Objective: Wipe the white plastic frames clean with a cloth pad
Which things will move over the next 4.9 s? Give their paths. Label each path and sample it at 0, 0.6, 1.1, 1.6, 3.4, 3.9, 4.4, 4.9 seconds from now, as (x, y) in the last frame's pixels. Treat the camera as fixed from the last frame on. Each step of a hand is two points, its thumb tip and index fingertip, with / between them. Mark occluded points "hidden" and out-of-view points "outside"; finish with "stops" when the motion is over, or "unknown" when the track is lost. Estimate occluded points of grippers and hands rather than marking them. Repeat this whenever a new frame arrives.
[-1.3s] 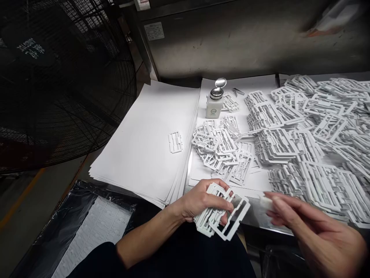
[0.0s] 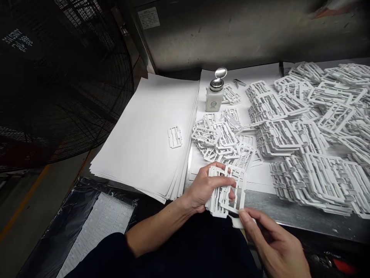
stack of white plastic frames: (226, 192) (226, 187) (231, 195) (227, 203) (225, 211) (226, 212) (226, 212) (227, 209)
small white cloth pad: (238, 223) (259, 218) (255, 233) (268, 182) (274, 207) (275, 207) (273, 208) (279, 206)
left hand: (237, 180)/(231, 174) (235, 175)/(225, 168) (253, 190)/(242, 175) (225, 177)/(249, 185) (240, 191)/(250, 210) (239, 190)/(252, 214) (242, 191)/(249, 211) (238, 187)/(252, 207)
right hand: (242, 220)/(239, 216) (250, 216)/(250, 209) (255, 232)/(243, 230) (265, 191)/(268, 174) (255, 201)/(253, 208) (257, 202)/(249, 204) (253, 200)/(257, 207) (263, 203)/(260, 208)

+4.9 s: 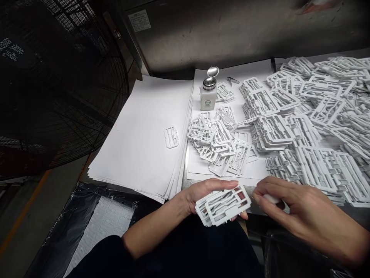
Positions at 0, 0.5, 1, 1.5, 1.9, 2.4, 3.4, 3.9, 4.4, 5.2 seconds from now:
stack of white plastic frames: (223, 205) (224, 207) (224, 208) (224, 205) (225, 207) (224, 209) (224, 198) (221, 190) (220, 187) (222, 190)
small white cloth pad: (272, 199) (272, 199) (267, 204) (270, 202) (271, 201) (266, 204) hidden (244, 210) (247, 226) hidden
left hand: (233, 183)/(248, 202) (236, 185)/(250, 205) (239, 186)/(247, 203) (234, 183)/(249, 201) (238, 186)/(250, 204) (242, 187)/(245, 200) (228, 175)/(244, 188) (221, 166)/(237, 176) (218, 164)/(236, 174) (221, 173)/(229, 170)
right hand: (258, 197)/(255, 203) (253, 195)/(249, 199) (250, 194)/(257, 202) unknown

